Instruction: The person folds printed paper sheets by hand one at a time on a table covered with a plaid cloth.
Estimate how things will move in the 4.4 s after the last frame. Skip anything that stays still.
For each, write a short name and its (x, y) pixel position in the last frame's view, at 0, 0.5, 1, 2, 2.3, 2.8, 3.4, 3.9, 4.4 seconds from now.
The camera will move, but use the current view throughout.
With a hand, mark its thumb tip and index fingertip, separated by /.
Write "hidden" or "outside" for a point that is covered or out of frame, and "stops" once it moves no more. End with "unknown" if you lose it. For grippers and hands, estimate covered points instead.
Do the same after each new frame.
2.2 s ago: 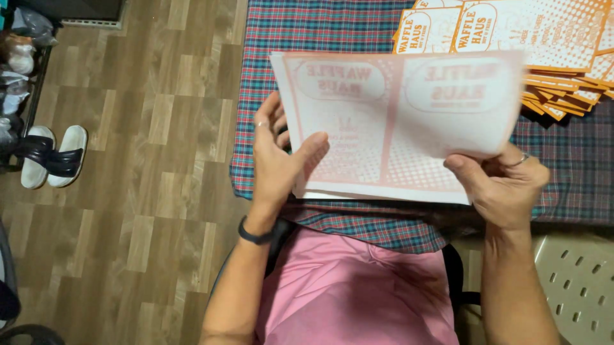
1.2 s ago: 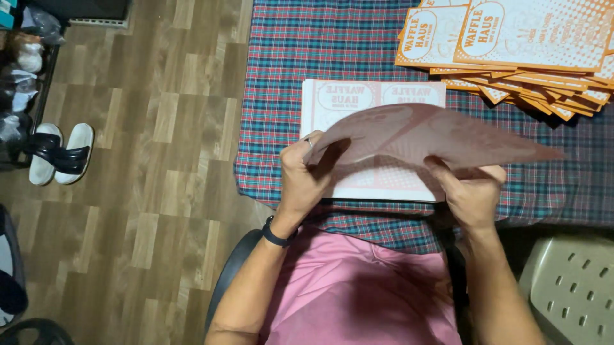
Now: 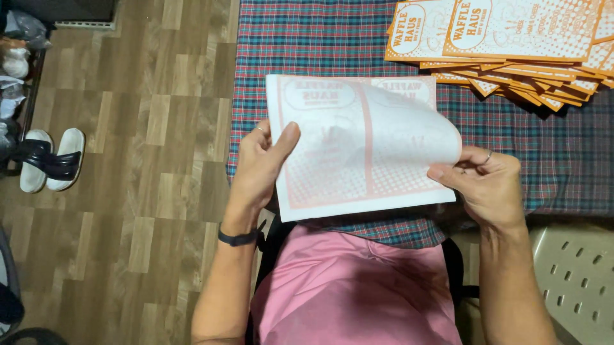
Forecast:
printed Waffle Haus paper sheet: (366, 146) (368, 160) (392, 120) (401, 129) (405, 126) (403, 137) (403, 135) (399, 135) (393, 140)
left hand: (295, 128)/(297, 123) (321, 148)/(326, 127) (320, 136)/(314, 117) (334, 146)/(320, 147) (336, 147)/(317, 169) (342, 152)/(338, 141) (345, 152)/(341, 141) (337, 156)/(333, 146) (335, 152)/(333, 146)
right hand: (432, 172)/(440, 155) (423, 161)/(433, 149) (460, 137)/(481, 133) (431, 145)/(453, 131) (433, 146)/(454, 137) (418, 153)/(439, 140) (414, 152)/(433, 142) (410, 150)/(431, 144) (409, 143)/(429, 140)

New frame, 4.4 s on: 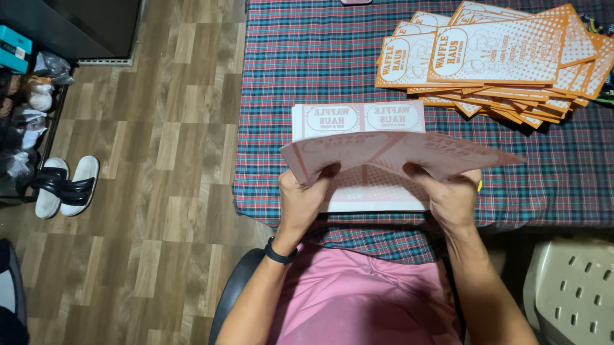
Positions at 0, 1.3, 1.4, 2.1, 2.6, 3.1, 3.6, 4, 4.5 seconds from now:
printed Waffle Haus paper sheet: (386, 158) (365, 151) stops
left hand: (333, 171)/(331, 165) (372, 206)/(368, 197) (365, 203)/(367, 196) (361, 192)/(365, 200) (368, 203)/(368, 203) (327, 202)/(327, 199) (310, 202)/(302, 201) (309, 196)/(300, 201) (312, 194)/(296, 203)
right hand: (401, 161)/(419, 158) (416, 179)/(421, 171) (416, 178)/(421, 172) (440, 168)/(438, 173) (381, 204)/(380, 200) (384, 203)/(382, 203) (385, 203)/(382, 203) (381, 198)/(381, 198) (382, 193)/(379, 187)

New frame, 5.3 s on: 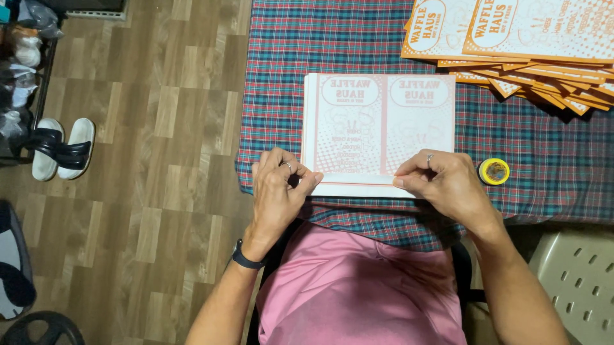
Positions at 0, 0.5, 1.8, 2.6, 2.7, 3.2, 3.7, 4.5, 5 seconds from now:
small round yellow cap: (494, 172) (494, 172) (494, 172) (458, 178) (453, 179) (428, 183) (426, 186) (413, 187) (453, 188)
left hand: (321, 176)/(306, 185) (317, 174)/(304, 172) (372, 225)/(385, 181) (374, 236)/(397, 182) (375, 235)/(399, 183) (374, 237)/(395, 181) (374, 237)/(395, 181) (363, 225)/(368, 182) (359, 219)/(368, 183)
right hand: (402, 181)/(398, 172) (404, 183)/(399, 174) (421, 184)/(422, 181) (442, 183)/(446, 175) (465, 181)/(462, 172) (424, 197)/(425, 184) (420, 198)/(417, 186) (407, 200)/(405, 192) (445, 199)/(447, 189)

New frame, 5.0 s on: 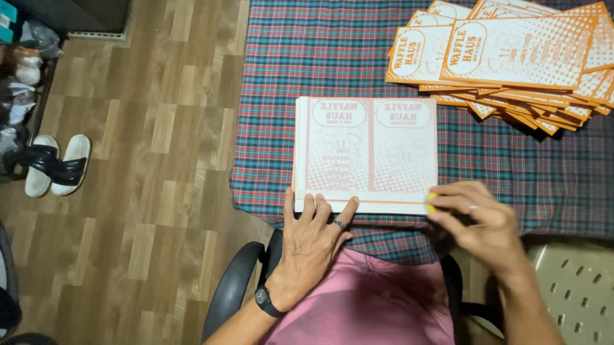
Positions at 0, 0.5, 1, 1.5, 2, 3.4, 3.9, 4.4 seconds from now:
printed Waffle Haus paper sheet: (371, 149) (371, 150) (372, 150) (370, 149) (370, 149) (368, 151) (353, 146) (359, 143)
small round yellow cap: (435, 202) (361, 202) (342, 197) (280, 188) (271, 175) stops
left hand: (348, 233)/(355, 198) (359, 246)/(348, 195) (359, 220)/(352, 198) (291, 194)/(282, 186) (278, 182)/(275, 173) (331, 220)/(329, 212) (357, 201)/(359, 194) (366, 208)/(372, 195)
right hand: (428, 213)/(429, 203) (352, 211)/(350, 189) (367, 211)/(368, 202) (367, 209)/(368, 205) (365, 209)/(367, 203) (367, 207)/(358, 202) (405, 192)/(403, 185) (413, 206)/(410, 205)

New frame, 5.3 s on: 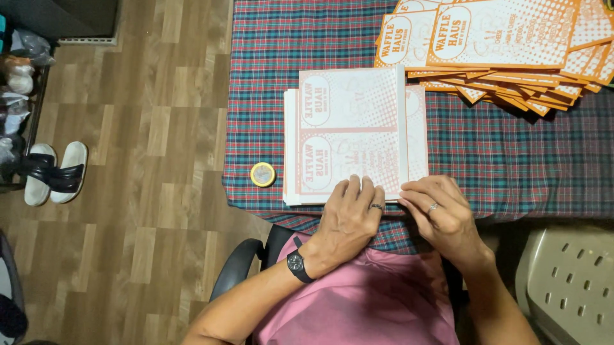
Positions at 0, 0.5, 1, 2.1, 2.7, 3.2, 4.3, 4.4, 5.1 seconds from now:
left hand: (379, 199)/(379, 189) (396, 194)/(389, 192) (399, 189)/(386, 190) (395, 186)/(384, 188) (396, 187)/(384, 187) (363, 196)/(346, 190) (317, 187)/(298, 194) (315, 187)/(295, 195) (310, 203)/(319, 195)
right hand: (401, 195)/(399, 197) (404, 190)/(403, 191) (411, 188)/(414, 191) (407, 188)/(414, 190) (412, 207)/(407, 206) (391, 210)/(387, 196) (377, 209)/(373, 193) stops

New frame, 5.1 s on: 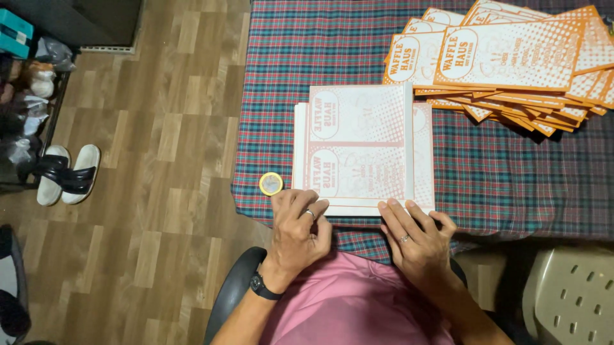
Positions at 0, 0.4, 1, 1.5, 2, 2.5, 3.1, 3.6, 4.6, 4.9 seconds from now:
small round yellow cap: (271, 183) (271, 183) (311, 191) (350, 198) (360, 200) (376, 203) (369, 202) (376, 213) (392, 207) (476, 195)
left hand: (317, 213)/(326, 205) (308, 200)/(314, 202) (281, 187)/(282, 173) (344, 213)/(356, 199) (370, 214)/(371, 199) (388, 214)/(388, 201) (378, 215)/(378, 202) (377, 221)/(375, 200) (367, 218)/(361, 202) (381, 220)/(355, 208)
right hand: (384, 222)/(381, 206) (384, 224)/(379, 209) (384, 224)/(376, 209) (384, 223)/(378, 208) (385, 225)/(381, 206) (397, 225)/(403, 199) (395, 225)/(400, 203) (379, 229)/(389, 206) (378, 217)/(388, 206) (467, 193)/(476, 190)

